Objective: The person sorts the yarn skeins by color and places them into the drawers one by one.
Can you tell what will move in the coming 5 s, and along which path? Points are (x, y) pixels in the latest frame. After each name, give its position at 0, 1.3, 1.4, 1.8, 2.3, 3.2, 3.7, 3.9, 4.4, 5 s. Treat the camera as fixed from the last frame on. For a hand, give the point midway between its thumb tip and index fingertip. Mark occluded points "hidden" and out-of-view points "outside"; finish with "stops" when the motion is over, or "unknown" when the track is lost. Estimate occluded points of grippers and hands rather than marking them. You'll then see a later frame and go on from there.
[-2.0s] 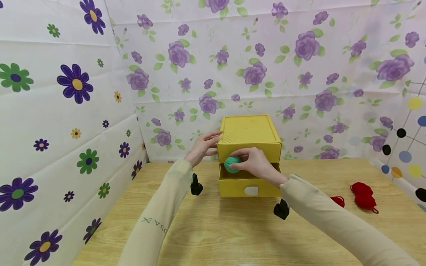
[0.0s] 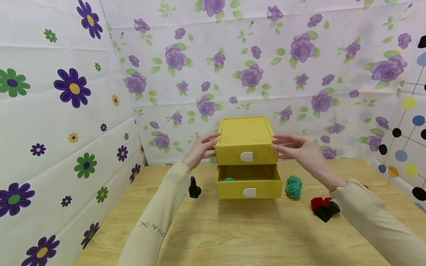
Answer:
teal yarn skein: (294, 187) (294, 187) (294, 187) (294, 187) (294, 187) (292, 180) (295, 169) (296, 167) (303, 163) (303, 161)
right hand: (271, 141) (292, 164) (292, 167) (291, 176) (290, 184) (290, 178) (293, 167) (295, 164) (303, 159) (303, 157)

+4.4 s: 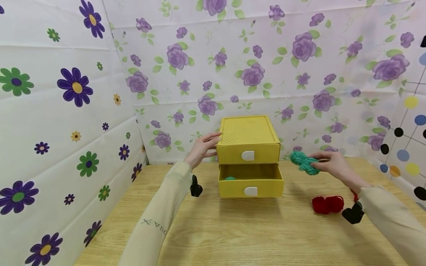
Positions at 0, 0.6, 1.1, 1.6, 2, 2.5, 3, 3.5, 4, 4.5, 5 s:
teal yarn skein: (304, 163) (304, 161) (291, 162) (272, 161) (263, 165) (260, 167) (264, 178) stops
right hand: (304, 159) (305, 156) (291, 158) (273, 157) (265, 160) (262, 162) (263, 160) (265, 162) (262, 173) (257, 186) (254, 190)

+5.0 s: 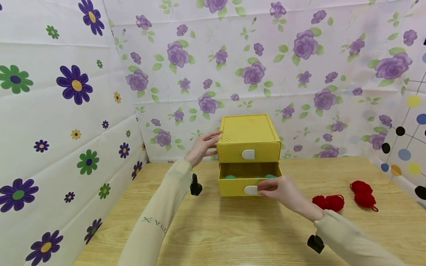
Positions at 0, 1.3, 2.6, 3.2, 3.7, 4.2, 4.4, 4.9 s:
yellow drawer with white handle: (251, 186) (249, 177) (249, 170) stops
yellow drawer with white handle: hidden (248, 188) (248, 188) (248, 188) (248, 186) (248, 188) (248, 190) (249, 196)
right hand: (254, 189) (251, 178) (251, 174) (251, 185) (249, 186) (249, 188) (249, 190) (251, 196)

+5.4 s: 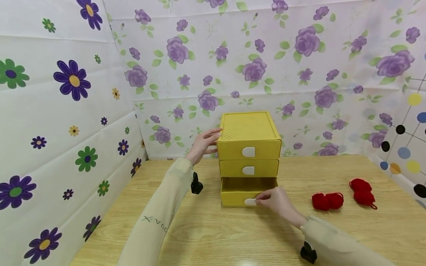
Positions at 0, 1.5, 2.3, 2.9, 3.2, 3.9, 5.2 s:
right hand: (252, 199) (254, 202) (283, 184) (305, 173) (316, 175) (324, 187) (322, 197)

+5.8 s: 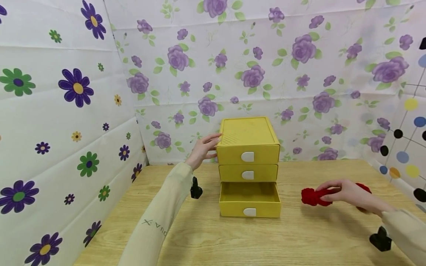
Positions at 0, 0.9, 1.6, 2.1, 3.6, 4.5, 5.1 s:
red yarn skein: (317, 197) (287, 186) (261, 182) (247, 182) (245, 197) stops
right hand: (315, 192) (285, 183) (258, 179) (244, 180) (240, 181) (280, 177) (316, 173)

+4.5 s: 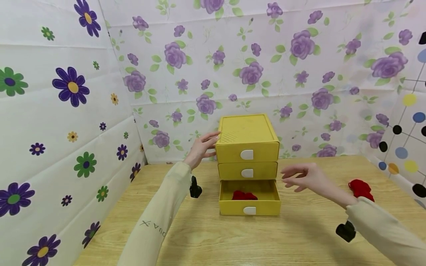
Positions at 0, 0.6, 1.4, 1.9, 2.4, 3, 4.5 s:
red yarn skein: (361, 191) (361, 191) (361, 191) (361, 191) (360, 192) (357, 190) (316, 177)
right hand: (279, 175) (316, 170) (349, 170) (354, 179) (353, 184) (355, 186) (314, 174)

